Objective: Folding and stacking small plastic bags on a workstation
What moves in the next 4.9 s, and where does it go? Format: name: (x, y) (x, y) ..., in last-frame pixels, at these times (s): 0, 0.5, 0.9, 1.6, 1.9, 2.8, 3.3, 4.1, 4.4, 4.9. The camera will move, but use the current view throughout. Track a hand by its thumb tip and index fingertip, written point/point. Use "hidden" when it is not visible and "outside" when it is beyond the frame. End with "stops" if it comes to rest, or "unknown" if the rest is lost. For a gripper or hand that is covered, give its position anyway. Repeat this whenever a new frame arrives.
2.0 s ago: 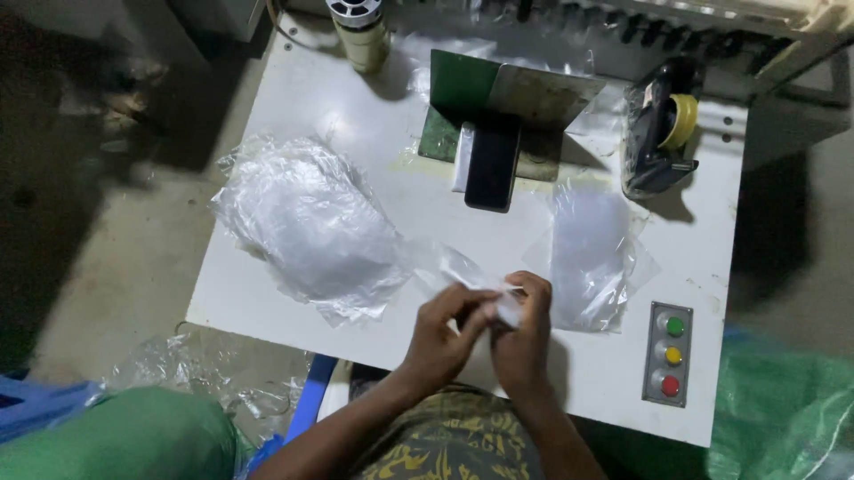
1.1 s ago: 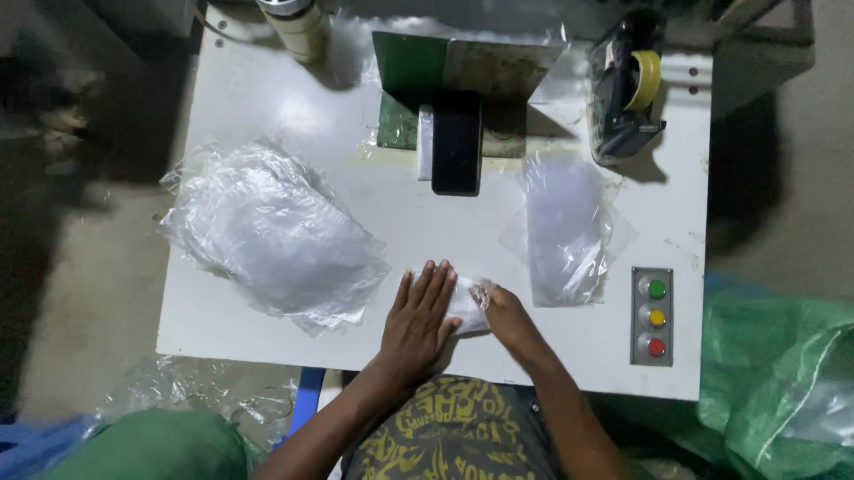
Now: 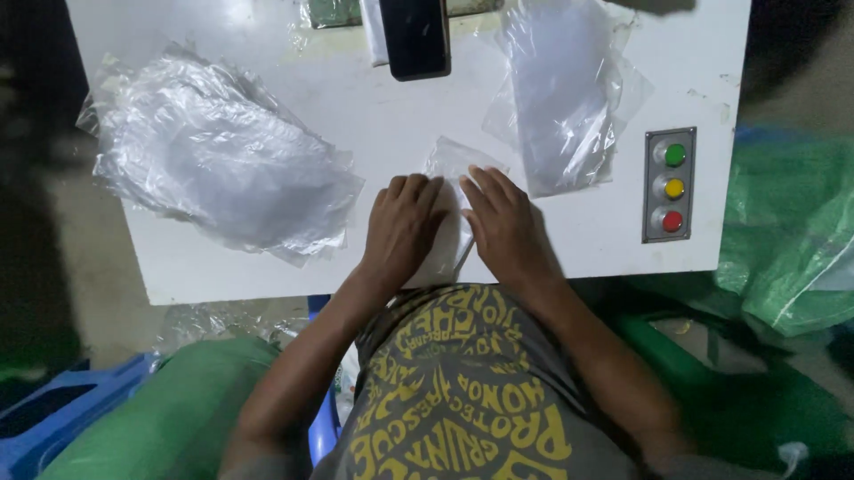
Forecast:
small folded plastic bag packet: (454, 213) (455, 252) (454, 256) (454, 193) (460, 188) (508, 224) stops
thin stack of clear plastic bags: (563, 93) (563, 93) (563, 93) (563, 93) (563, 93) (563, 93) (554, 115) (555, 167) (464, 327) (450, 301)
left hand: (442, 215)/(437, 179) (440, 244)/(441, 232) (443, 229)/(451, 197) (438, 227)/(458, 207) (443, 217)/(459, 198) (519, 206)/(519, 162) (525, 107)/(499, 102) (501, 206)/(501, 189) (422, 321)/(454, 312) (413, 315)/(433, 337)
right hand: (462, 213)/(460, 180) (459, 232)/(451, 231) (460, 225)/(452, 214) outside outside (568, 160)/(615, 128) (555, 111)/(606, 72) (543, 184)/(582, 129) (508, 350)/(468, 319) (466, 324)/(437, 295)

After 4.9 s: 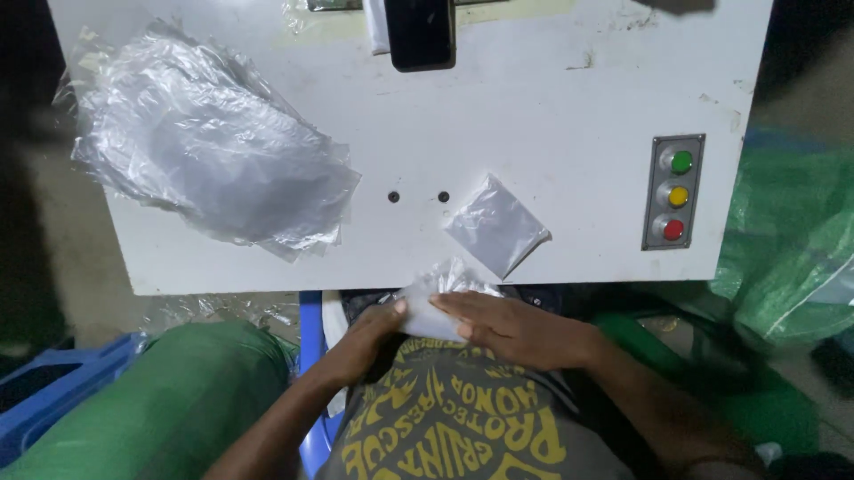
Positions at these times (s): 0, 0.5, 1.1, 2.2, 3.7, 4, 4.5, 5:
thin stack of clear plastic bags: (444, 301) (443, 250) (444, 252) (428, 246) (448, 199) (442, 209) (457, 219) (456, 256)
single clear plastic bag: hidden hidden hidden (373, 183) (447, 200) (441, 209) (457, 213) (456, 257)
left hand: (406, 316)/(425, 338) (426, 247)/(408, 230) (332, 214)/(317, 179) (398, 238)/(382, 190) (455, 219)/(433, 166) (440, 227)/(432, 177) (450, 214)/(440, 176) (452, 236)/(445, 225)
right hand: (461, 328)/(431, 297) (452, 259)/(456, 235) (446, 255)/(440, 233) (458, 286)/(439, 237) (489, 177)/(481, 150) (435, 246)/(437, 186) (465, 212)/(467, 174) (470, 231)/(468, 233)

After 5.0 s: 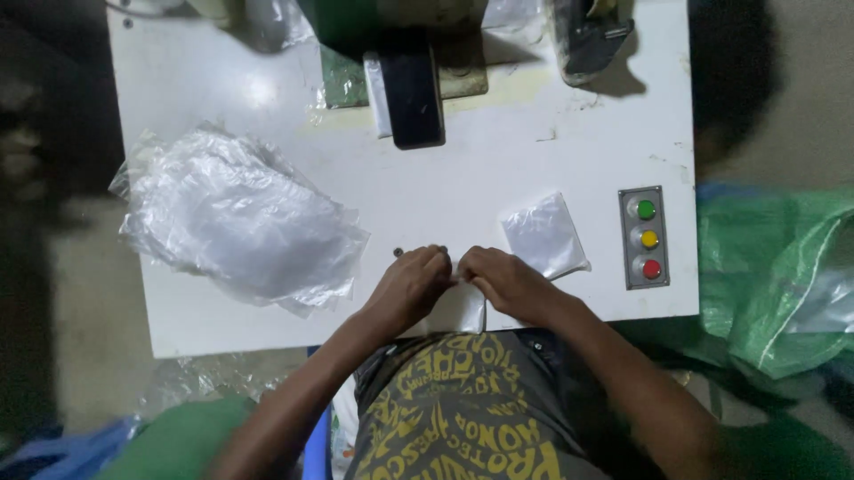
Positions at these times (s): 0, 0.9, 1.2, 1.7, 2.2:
thin stack of clear plastic bags: (456, 304) (450, 236) (451, 236) (475, 240) (498, 232)
single clear plastic bag: (456, 304) (450, 236) (451, 236) (475, 240) (498, 232)
left hand: (452, 285)/(445, 276) (436, 228)/(446, 224) (443, 270)/(461, 249) (467, 274)/(478, 254) (502, 270)/(513, 261)
right hand: (467, 280)/(466, 281) (535, 145)/(547, 114) outside/(599, 31) (591, 92)/(591, 102) (513, 274)/(525, 264)

